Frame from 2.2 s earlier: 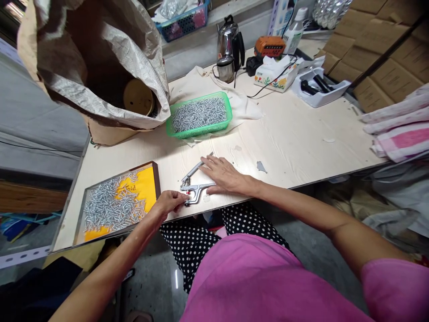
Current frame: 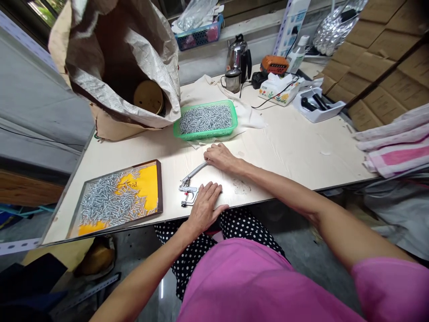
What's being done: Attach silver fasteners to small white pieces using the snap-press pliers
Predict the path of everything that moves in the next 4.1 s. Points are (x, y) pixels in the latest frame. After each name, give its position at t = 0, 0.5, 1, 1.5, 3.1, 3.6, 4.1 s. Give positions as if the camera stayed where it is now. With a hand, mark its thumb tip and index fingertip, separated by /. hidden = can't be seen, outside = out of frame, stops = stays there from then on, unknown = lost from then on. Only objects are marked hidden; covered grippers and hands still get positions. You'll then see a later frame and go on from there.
silver snap-press pliers: (191, 185) (194, 180) (190, 186) (193, 183) (197, 194) hidden hidden
left hand: (226, 205)/(225, 187) (228, 212)/(225, 198) (132, 177)/(136, 180) (141, 177)/(142, 180) (191, 206)/(190, 209) (196, 209)/(193, 211) (192, 210)/(187, 216)
right hand: (206, 160)/(206, 161) (176, 199)/(181, 200) (200, 125)/(198, 119) (206, 193)/(209, 191) (213, 191)/(204, 171) unknown

